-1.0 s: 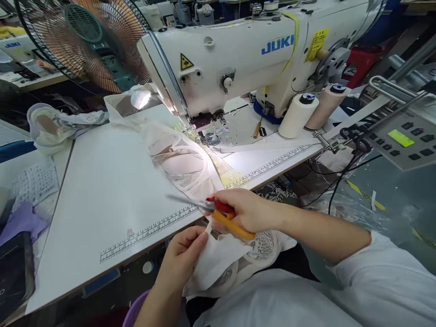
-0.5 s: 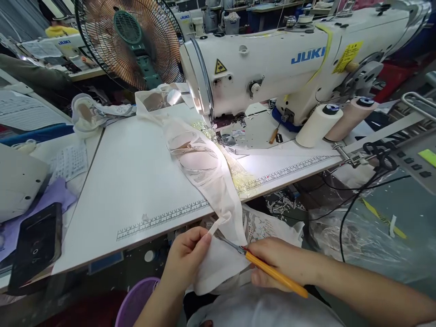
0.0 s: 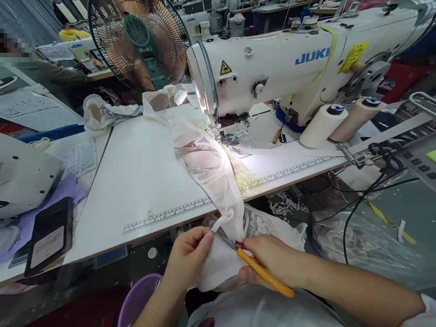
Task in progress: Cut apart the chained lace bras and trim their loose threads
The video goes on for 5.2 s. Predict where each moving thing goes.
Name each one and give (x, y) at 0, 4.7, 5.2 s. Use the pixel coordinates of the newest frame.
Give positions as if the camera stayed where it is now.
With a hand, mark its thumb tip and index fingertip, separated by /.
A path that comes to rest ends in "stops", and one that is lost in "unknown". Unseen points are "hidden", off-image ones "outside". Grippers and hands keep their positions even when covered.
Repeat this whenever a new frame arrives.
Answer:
white lace bra: (228, 259) (132, 267) (127, 268)
left hand: (215, 233)/(210, 250) (136, 250)/(141, 249) (129, 252)/(136, 251)

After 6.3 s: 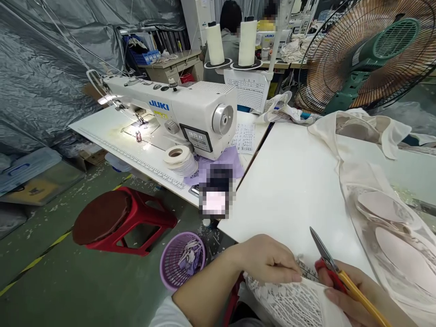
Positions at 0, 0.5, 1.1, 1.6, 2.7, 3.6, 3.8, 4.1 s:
scissors with orange and red handles: (337, 274) (350, 282) (366, 291) (365, 291) (362, 288) (357, 286) stops
white lace bra: (290, 300) (308, 307) (328, 326) (324, 318) (315, 307) (309, 302) stops
left hand: (299, 282)/(302, 286) (305, 278)/(302, 282) (273, 262)/(276, 263) (211, 231)/(216, 232) (207, 223)/(213, 224) (218, 200)/(224, 198) (216, 188)/(220, 184) (208, 204)/(216, 200)

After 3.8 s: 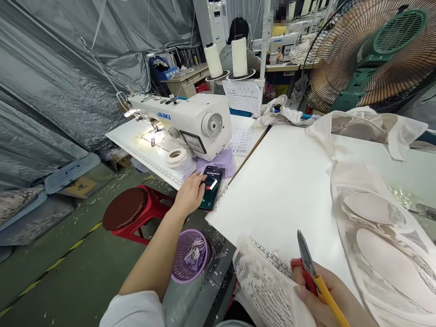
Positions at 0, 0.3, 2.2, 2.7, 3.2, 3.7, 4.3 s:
scissors with orange and red handles: (315, 277) (313, 278) outside outside hidden outside outside
white lace bra: (267, 286) (266, 285) outside outside outside outside outside
left hand: (202, 184)/(207, 181) (190, 195)/(196, 192) outside outside outside outside outside
right hand: (290, 281)/(308, 296) (291, 279)/(307, 298) outside outside outside outside unknown

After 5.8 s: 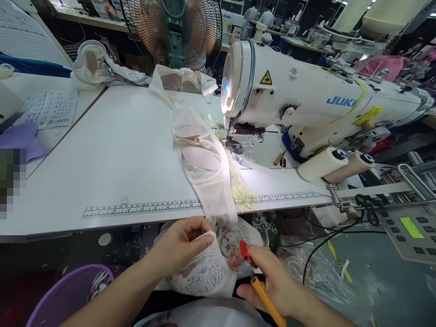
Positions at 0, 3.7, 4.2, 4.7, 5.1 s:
scissors with orange and red handles: hidden (218, 250) (226, 247) (232, 245) (218, 250)
white lace bra: (200, 154) (152, 255) (179, 261) (201, 265) (214, 274)

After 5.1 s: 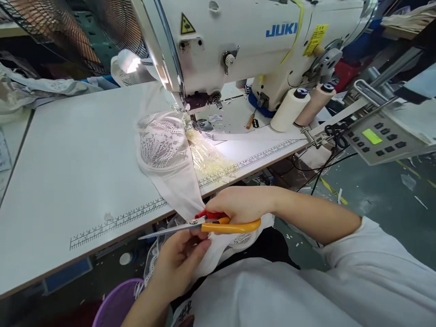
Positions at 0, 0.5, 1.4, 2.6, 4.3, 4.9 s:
scissors with orange and red handles: (208, 224) (203, 212) (198, 220) (242, 247) (269, 206) (234, 243)
white lace bra: (221, 245) (223, 236) (224, 236) (210, 250) (217, 251) (210, 267)
left hand: (211, 242)/(209, 240) (208, 231)/(199, 238) (211, 232)/(203, 234) (203, 238)/(200, 251) (191, 259)/(198, 259) (196, 259)/(210, 255)
right hand: (215, 233)/(224, 222) (216, 221)/(218, 215) (212, 224)/(218, 218) (236, 272)/(250, 250) (259, 206)/(253, 197) (231, 247)/(237, 241)

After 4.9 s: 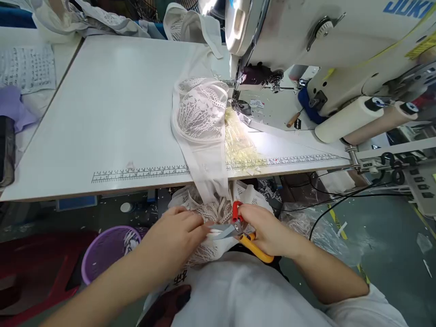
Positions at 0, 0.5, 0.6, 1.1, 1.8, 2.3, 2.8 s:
scissors with orange and red handles: (241, 233) (253, 239) (259, 244) (280, 211) (264, 205) (262, 224) (260, 227)
white lace bra: (211, 245) (201, 245) (203, 246) (235, 247) (229, 244) (224, 242) (223, 244)
left hand: (199, 233)/(213, 234) (167, 231)/(172, 231) (175, 227)/(181, 227) (232, 217)/(242, 199) (240, 210)/(226, 228) (238, 207)/(226, 218) (239, 207)/(221, 218)
right hand: (237, 236)/(246, 232) (244, 243)/(252, 239) (247, 252)/(254, 247) (250, 223)/(254, 215) (247, 227)/(249, 213) (254, 245)/(267, 229) (247, 241)/(263, 235)

